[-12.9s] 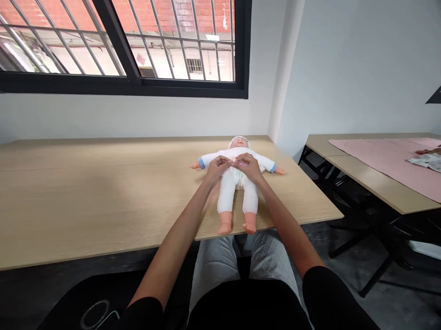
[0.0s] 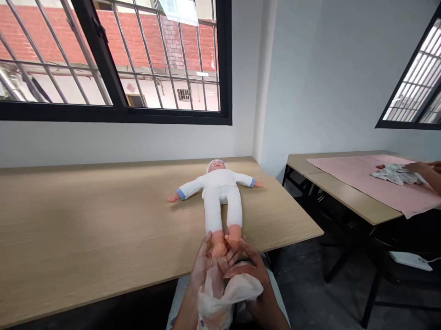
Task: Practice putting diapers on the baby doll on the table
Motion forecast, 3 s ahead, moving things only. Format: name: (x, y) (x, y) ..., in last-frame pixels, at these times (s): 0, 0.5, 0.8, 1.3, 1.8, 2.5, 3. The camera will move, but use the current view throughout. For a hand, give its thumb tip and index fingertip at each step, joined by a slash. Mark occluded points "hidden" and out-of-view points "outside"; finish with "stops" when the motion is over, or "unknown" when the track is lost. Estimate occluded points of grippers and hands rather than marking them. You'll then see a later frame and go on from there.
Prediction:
baby doll in white outfit: (221, 185) (220, 184) (220, 183) (217, 182) (219, 180) (219, 175) (223, 172)
white disposable diaper: (227, 295) (282, 266) (357, 190) (273, 213) (273, 208) (261, 220) (262, 217)
right hand: (235, 283)/(227, 280) (300, 243)/(295, 241) (381, 174)/(391, 159) (267, 249)/(256, 227) (257, 205)/(262, 194) (241, 215)/(239, 199) (240, 218)/(237, 210)

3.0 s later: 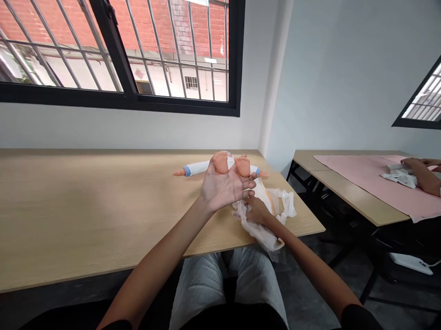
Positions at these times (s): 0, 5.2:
baby doll in white outfit: (229, 165) (231, 177)
left hand: (230, 159)/(248, 163) (227, 216)/(241, 225)

